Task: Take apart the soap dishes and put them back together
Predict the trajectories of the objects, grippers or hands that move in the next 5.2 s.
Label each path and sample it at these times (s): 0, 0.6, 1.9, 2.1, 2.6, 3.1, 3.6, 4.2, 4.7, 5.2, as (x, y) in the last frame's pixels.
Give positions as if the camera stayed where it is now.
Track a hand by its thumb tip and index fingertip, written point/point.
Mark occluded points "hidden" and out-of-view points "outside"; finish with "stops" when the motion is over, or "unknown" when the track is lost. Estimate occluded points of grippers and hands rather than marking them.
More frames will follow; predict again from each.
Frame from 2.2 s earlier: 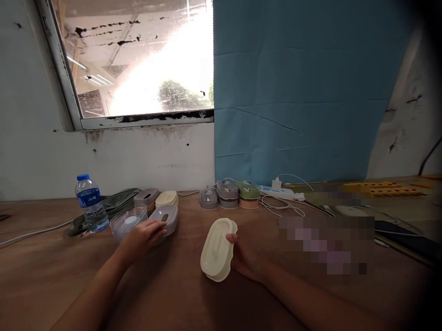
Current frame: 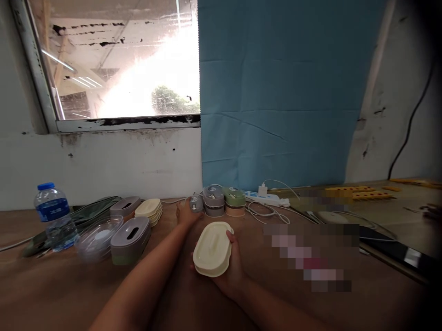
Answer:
cream soap dish tray: (213, 248) (220, 227) (190, 209) stops
clear soap dish lid: (195, 201) (183, 243) (177, 279) (177, 279) (177, 279) (177, 279) (177, 254) (164, 248) (162, 247) (155, 219)
gray slotted soap dish shell: (195, 207) (182, 253) (176, 292) (176, 292) (176, 292) (177, 293) (186, 287) stops
cream soap dish tray: hidden hidden (176, 287) (176, 287) (176, 287) (177, 286) (185, 284) stops
left hand: (200, 214)/(191, 201) (181, 264)/(178, 239) (137, 270)/(146, 262) (138, 271)/(148, 265) (143, 267)/(149, 262) outside/(168, 264) (164, 267)/(172, 256) (160, 253)/(155, 237) (157, 267)/(164, 262) (142, 243)/(151, 239)
right hand: (228, 230)/(204, 234) (224, 217)/(213, 220) (191, 218)/(193, 214) (191, 219)/(193, 214) (188, 219)/(189, 214) (196, 257)/(189, 244) (204, 317)/(196, 241) (204, 318)/(192, 251) (204, 320)/(190, 261) (206, 319)/(189, 263)

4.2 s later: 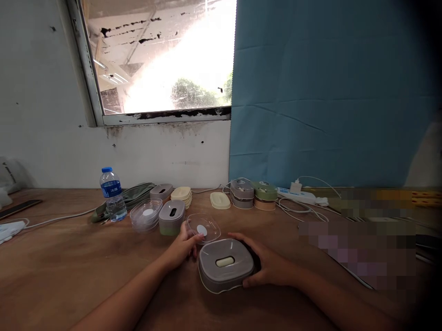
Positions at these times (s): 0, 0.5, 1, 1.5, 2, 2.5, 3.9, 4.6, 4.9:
clear soap dish lid: (203, 229) (203, 227) (197, 203) (149, 206) stops
gray slotted soap dish shell: (226, 264) (225, 265) (226, 265) (225, 264) (225, 265) (230, 253) (215, 234) (207, 236) (205, 235)
cream soap dish tray: (225, 262) (225, 262) (225, 263) (225, 262) (225, 262) (230, 252) (256, 216) (245, 222) (240, 228)
left hand: (202, 232)/(193, 219) (201, 242)/(205, 240) (188, 222)/(194, 219) (148, 211)/(151, 214) (154, 216)/(155, 205) (222, 289)/(230, 258) (218, 263)/(225, 242) (216, 263)/(219, 242) (213, 259)/(218, 239)
right hand: (248, 288)/(230, 234) (248, 289)/(229, 242) (250, 289)/(229, 244) (251, 290)/(230, 245) (252, 293)/(231, 235) (249, 276)/(238, 228) (280, 218)/(269, 219) (255, 229)/(262, 226) (258, 237)/(258, 234)

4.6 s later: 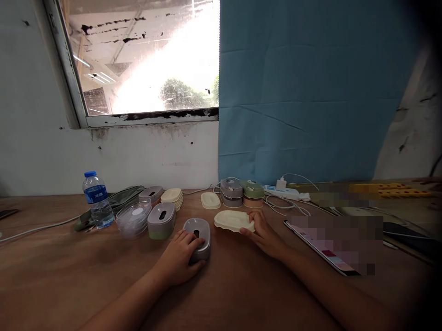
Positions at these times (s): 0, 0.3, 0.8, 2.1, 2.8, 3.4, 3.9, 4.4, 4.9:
cream soap dish tray: (233, 221) (229, 227) (223, 230) hidden (210, 197) (197, 185) (189, 188) (181, 190) (171, 193)
left hand: (204, 263)/(208, 242) (202, 259)/(207, 239) (201, 259)/(205, 238) (200, 250)/(204, 244) (196, 253)/(204, 246) (199, 252)/(205, 244) (197, 253)/(204, 244) stops
right hand: (242, 226)/(249, 223) (245, 235)/(245, 232) (240, 243)/(235, 239) unknown

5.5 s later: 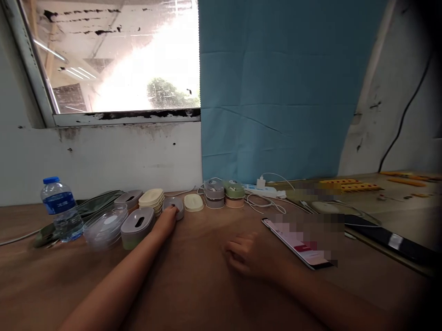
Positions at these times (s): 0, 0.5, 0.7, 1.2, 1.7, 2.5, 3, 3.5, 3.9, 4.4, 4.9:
clear soap dish lid: (214, 186) (214, 186) (214, 186) (214, 186) (214, 186) (214, 186) (214, 186) (213, 185) (213, 186) (214, 188) (194, 232)
gray slotted soap dish shell: (215, 192) (215, 192) (215, 192) (215, 192) (215, 192) (215, 192) (215, 192) (213, 191) (213, 191) (214, 194) (194, 243)
left hand: (176, 216)/(180, 213) (173, 208)/(177, 208) (178, 209)/(181, 205) (196, 213)/(198, 206) (189, 212)/(189, 205) (188, 213)/(189, 206) (195, 264)/(201, 259) (182, 255)/(189, 252) (180, 256)/(187, 252) (175, 247)/(181, 242) (175, 260)/(175, 223)
right hand: (233, 253)/(231, 255) (232, 258)/(228, 261) (232, 258)/(228, 261) (232, 258)/(227, 260) (232, 257)/(227, 260) (236, 250)/(227, 253) (228, 230)/(221, 221) (209, 195)/(220, 186) (207, 193)/(220, 187) (211, 204)/(225, 192) (212, 264)/(214, 227)

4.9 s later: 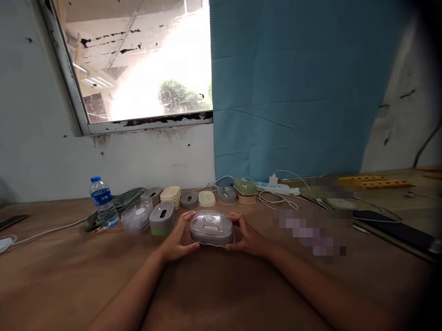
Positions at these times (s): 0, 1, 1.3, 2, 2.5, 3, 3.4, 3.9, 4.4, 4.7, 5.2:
clear soap dish lid: (211, 223) (213, 238) (213, 238) (209, 223) (201, 219) (193, 221) (197, 221) (193, 220) (185, 219) stops
gray slotted soap dish shell: (211, 233) (213, 247) stops
cream soap dish tray: (211, 230) (213, 244) stops
left hand: (197, 243)/(195, 214) (201, 257)/(204, 231) (201, 255)/(203, 230) (191, 222)/(195, 225) (187, 219)/(184, 212) (184, 218)/(183, 219) (188, 226)/(190, 219) (193, 231)/(199, 229) (184, 227)/(190, 225) stops
right hand: (228, 249)/(229, 219) (235, 266)/(225, 231) (235, 267)/(224, 231) (236, 271)/(224, 216) (236, 271)/(221, 219) (236, 269)/(220, 237) (236, 267)/(221, 236) (235, 268)/(221, 241) stops

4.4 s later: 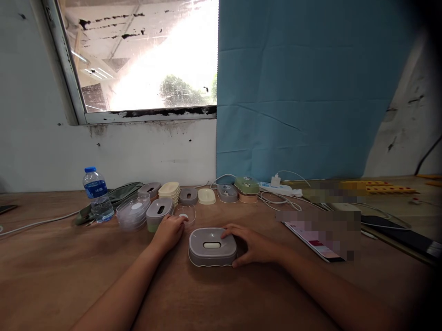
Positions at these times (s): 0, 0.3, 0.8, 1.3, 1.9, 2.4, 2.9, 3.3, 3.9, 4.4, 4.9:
gray slotted soap dish shell: (213, 247) (212, 247) (213, 247) (212, 246) (213, 242) (213, 242) (213, 243) (212, 242) (221, 228) (231, 205) (219, 221)
cream soap dish tray: (212, 246) (213, 245) (213, 245) (212, 244) (213, 242) (213, 253) (214, 260) stops
left hand: (183, 224)/(189, 222) (181, 224)/(188, 222) (181, 225)/(189, 222) (201, 253)/(206, 238) (200, 254)/(203, 243) (201, 249)/(201, 243) (201, 253)/(203, 245) (202, 250)/(202, 244) (202, 243)/(205, 221) (198, 241)/(205, 231) (217, 254)/(220, 231)
right hand: (237, 269)/(223, 240) (237, 270)/(222, 240) (237, 270)/(222, 240) (237, 270)/(222, 240) (235, 257)/(223, 236) (235, 255)/(224, 236) (240, 267)/(225, 239) (240, 272)/(224, 239) (242, 240)/(235, 225) (241, 222)/(243, 210) (228, 245)/(217, 234)

